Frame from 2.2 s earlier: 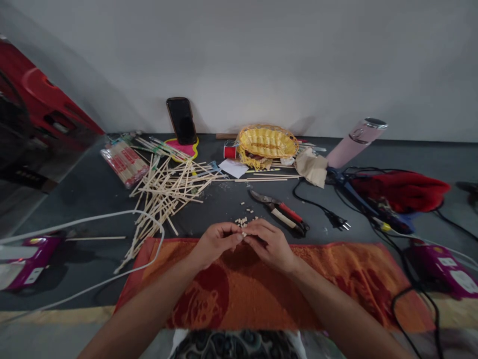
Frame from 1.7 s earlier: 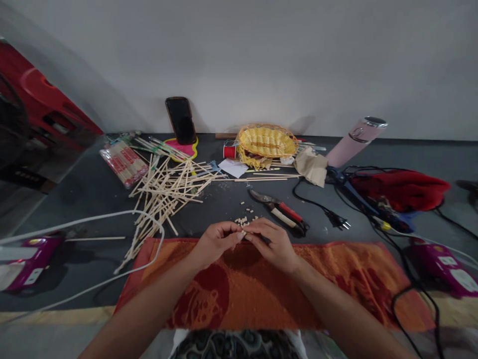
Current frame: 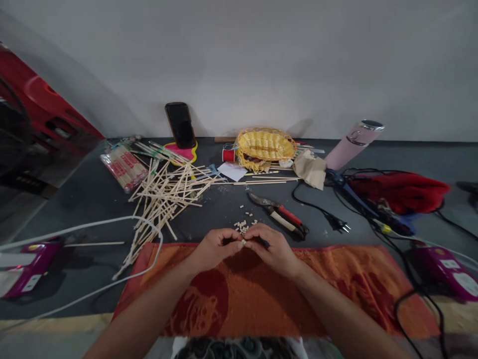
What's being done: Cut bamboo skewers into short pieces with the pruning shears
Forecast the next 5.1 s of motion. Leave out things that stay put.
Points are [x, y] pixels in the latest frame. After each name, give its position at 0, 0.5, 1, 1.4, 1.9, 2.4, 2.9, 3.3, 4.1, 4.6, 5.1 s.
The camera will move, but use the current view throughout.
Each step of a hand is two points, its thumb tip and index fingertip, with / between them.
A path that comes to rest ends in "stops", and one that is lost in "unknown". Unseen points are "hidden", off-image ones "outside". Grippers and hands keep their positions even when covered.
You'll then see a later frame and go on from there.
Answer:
left hand: [244, 242]/[242, 248] [244, 245]/[244, 245] [244, 242]/[243, 245] [243, 242]/[242, 247] [243, 243]/[242, 248] [244, 248]/[245, 249] [243, 245]/[246, 238] [243, 243]/[243, 241] [242, 242]/[242, 243] [243, 246]/[243, 247] [242, 246]/[244, 246]
right hand: [248, 242]/[244, 240] [248, 244]/[240, 241] [248, 243]/[241, 240] [247, 244]/[243, 238] [248, 244]/[245, 241] [248, 244]/[252, 253] [247, 236]/[249, 246] [246, 236]/[248, 246] [246, 244]/[246, 248] stops

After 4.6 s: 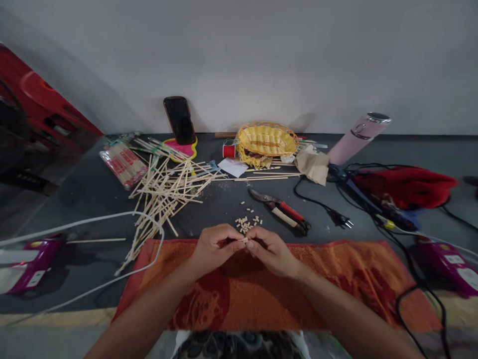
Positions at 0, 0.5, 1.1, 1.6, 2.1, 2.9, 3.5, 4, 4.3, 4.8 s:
pruning shears with red and cream handles: [279, 208] [279, 208] [279, 208] [279, 208] [280, 208] [266, 225] [259, 231] [258, 232] [258, 233] [262, 230]
short bamboo skewer piece: [246, 240] [245, 238] [245, 237] [237, 233] [235, 236] [228, 231] [224, 233] [224, 235] [224, 235] [228, 236]
left hand: [244, 243]/[245, 243] [243, 243]/[246, 243] [241, 240]/[245, 241] [238, 235]/[237, 237] [234, 239]/[234, 240] [229, 231]/[227, 231] [228, 237]/[229, 237] [230, 242]/[230, 241] [231, 243]/[231, 243] [231, 239]/[229, 238]
right hand: [248, 242]/[246, 247] [248, 241]/[248, 249] [249, 240]/[249, 248] [272, 217]/[267, 213] [277, 212]/[279, 212] [273, 229]/[266, 225] [270, 237]/[258, 229] [270, 236]/[258, 231] [270, 237]/[258, 232] [270, 234]/[262, 230]

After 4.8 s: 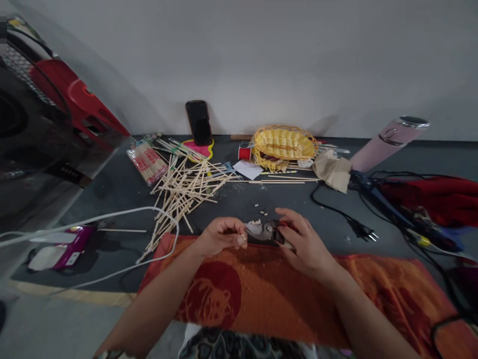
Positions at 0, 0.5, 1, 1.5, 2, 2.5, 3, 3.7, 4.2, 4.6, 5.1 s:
pruning shears with red and cream handles: [277, 234] [274, 238] [274, 238] [274, 237] [278, 236] [274, 238] [278, 230] [302, 218] stops
short bamboo skewer piece: [243, 237] [240, 237] [240, 237] [240, 236] [243, 238] [240, 237] [246, 240] [258, 244] stops
left hand: [247, 240]/[243, 239] [248, 245]/[245, 241] [249, 249]/[246, 244] [250, 247]/[246, 245] [249, 244]/[245, 240] [249, 248]/[246, 243] [250, 244]/[246, 242] [260, 247]/[258, 248] [261, 247]/[257, 249] [261, 249]/[257, 250] [261, 250]/[256, 253]
right hand: [285, 239]/[277, 235] [289, 242]/[275, 233] [290, 242]/[277, 236] [285, 238]/[281, 240] [290, 240]/[278, 233] [291, 241]/[276, 236] [287, 232]/[281, 231] [269, 245]/[263, 239] [263, 247]/[258, 247] stops

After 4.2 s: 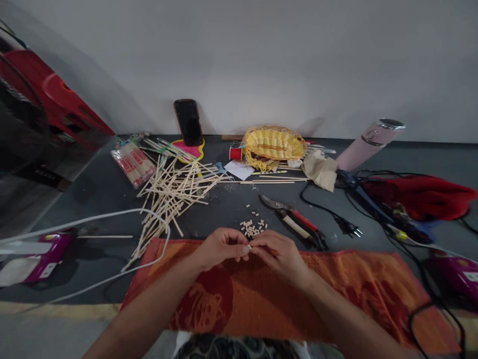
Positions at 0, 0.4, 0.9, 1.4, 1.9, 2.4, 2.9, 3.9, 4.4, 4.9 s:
left hand: [251, 249]/[248, 250] [252, 250]/[248, 251] [251, 251]/[247, 255] [252, 256]/[248, 257] [250, 248]/[254, 242] [248, 244]/[252, 245] [248, 245]/[251, 246] [247, 245]/[249, 248] [251, 249]/[252, 241] [247, 243]/[251, 243]
right hand: [253, 248]/[249, 248] [253, 248]/[249, 249] [255, 251]/[250, 250] [254, 255]/[255, 260] [261, 237]/[263, 253] [257, 238]/[259, 251] stops

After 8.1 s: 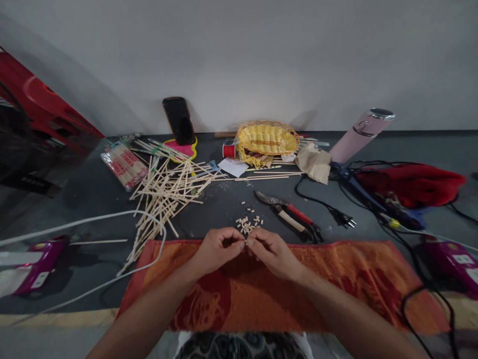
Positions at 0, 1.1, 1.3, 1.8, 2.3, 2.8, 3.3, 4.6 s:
pruning shears with red and cream handles: [286, 212] [285, 212] [286, 211] [299, 210] [268, 219] [258, 228] stops
short bamboo skewer piece: [246, 241] [226, 215] [227, 215] [228, 214] [228, 214] [227, 219] [227, 219] [228, 226]
left hand: [244, 243]/[245, 247] [225, 218]/[226, 223] [226, 218]/[228, 223] [227, 217]/[230, 220] [227, 217]/[229, 220] [229, 220]/[232, 225] [230, 221]/[232, 227] [232, 229]/[234, 233]
right hand: [249, 240]/[252, 252] [283, 215]/[285, 209] [281, 214]/[283, 213] [297, 204]/[287, 201] [273, 228]/[270, 230] [266, 235]/[261, 234] [263, 235]/[260, 234] [265, 235]/[258, 213]

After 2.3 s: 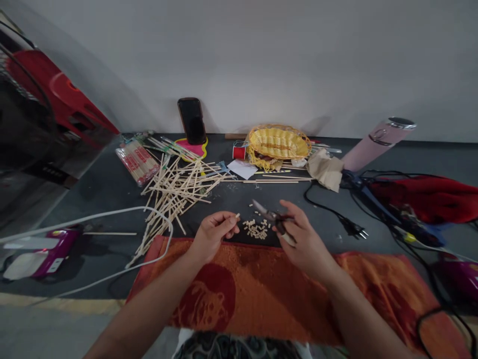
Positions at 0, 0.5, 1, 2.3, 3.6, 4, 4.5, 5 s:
pruning shears with red and cream handles: [279, 223] [267, 232] [267, 232] [269, 235] stops
short bamboo skewer piece: [238, 215] [236, 220] [236, 220] [236, 227] stops
left hand: [236, 218]/[238, 221] [239, 222]/[240, 227] [239, 223]/[240, 229] [241, 231]/[242, 235] [240, 232]/[240, 242] stops
right hand: [282, 232]/[278, 235] [274, 239]/[268, 238] [271, 239]/[268, 238] [273, 240]/[266, 217] [274, 240]/[265, 217] [272, 241]/[263, 223] [275, 239]/[266, 214] [273, 242]/[264, 222]

